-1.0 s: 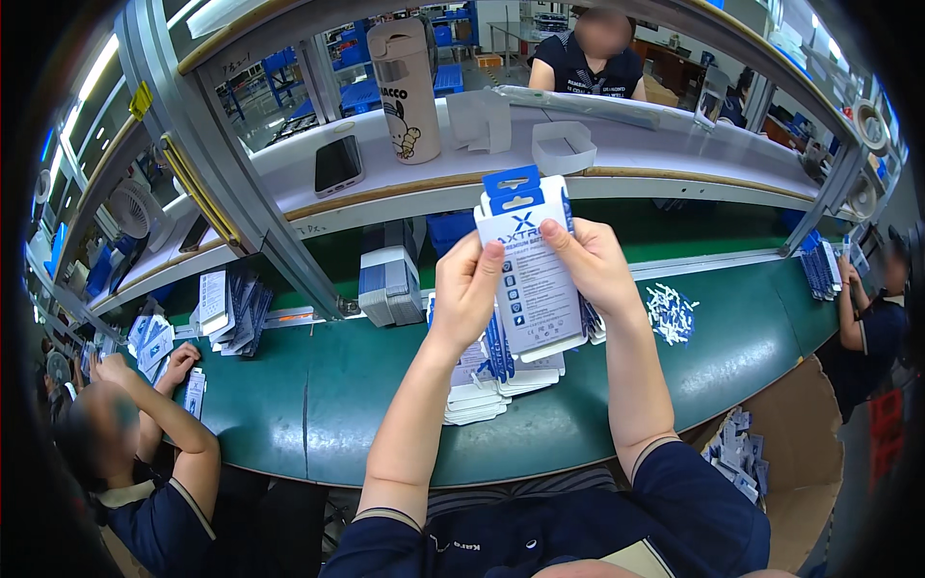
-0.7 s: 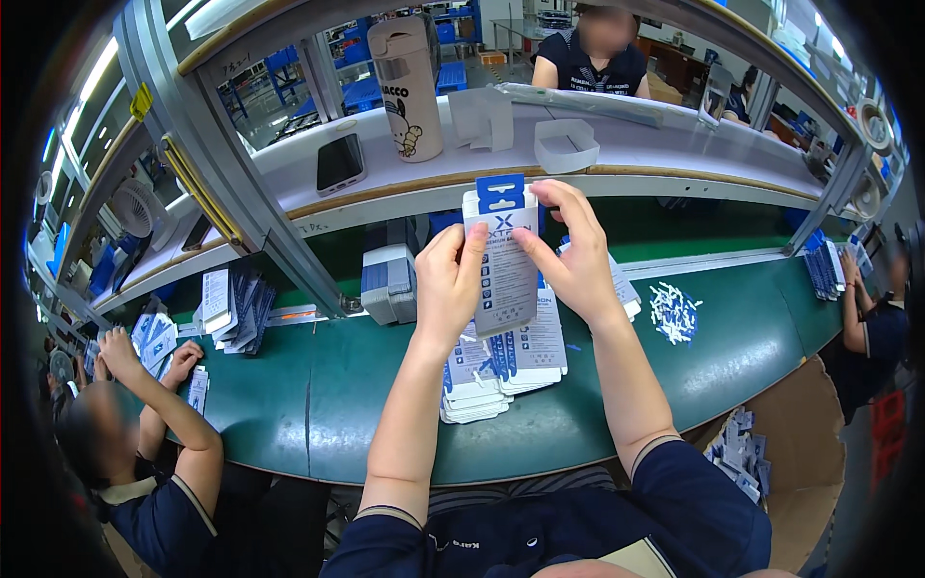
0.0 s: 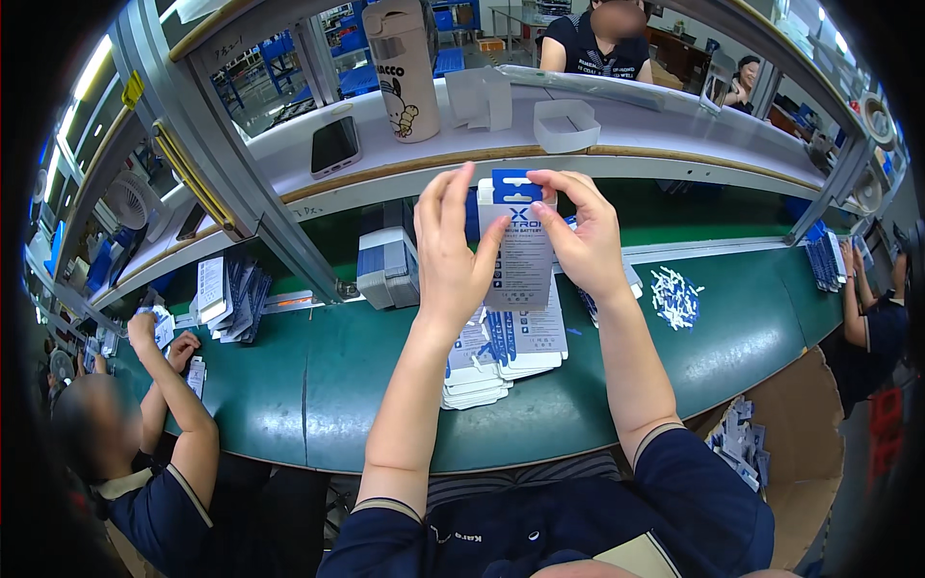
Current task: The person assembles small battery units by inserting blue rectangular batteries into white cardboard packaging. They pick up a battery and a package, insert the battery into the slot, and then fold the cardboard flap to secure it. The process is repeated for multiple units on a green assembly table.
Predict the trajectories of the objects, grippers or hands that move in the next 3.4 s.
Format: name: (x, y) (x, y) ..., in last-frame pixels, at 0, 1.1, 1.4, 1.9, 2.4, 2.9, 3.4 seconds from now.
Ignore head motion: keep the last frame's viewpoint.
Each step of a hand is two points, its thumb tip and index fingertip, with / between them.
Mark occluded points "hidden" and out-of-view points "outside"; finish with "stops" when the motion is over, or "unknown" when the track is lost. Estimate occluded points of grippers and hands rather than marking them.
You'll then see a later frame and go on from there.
white and blue cardboard battery package: (516, 246) (504, 229) (504, 245) (513, 279) (505, 292) (514, 308) (511, 299)
left hand: (498, 216)/(472, 170) (494, 225)/(494, 204) (494, 235)/(489, 229) (510, 254)/(505, 251) (508, 260)/(498, 259) (520, 274)/(509, 276) (513, 274)/(498, 275)
right hand: (538, 208)/(534, 180) (527, 213)/(523, 203) (522, 235)/(523, 228) (525, 258)/(530, 257) (522, 281)/(527, 279) (533, 300)/(545, 295) (536, 293)/(530, 283)

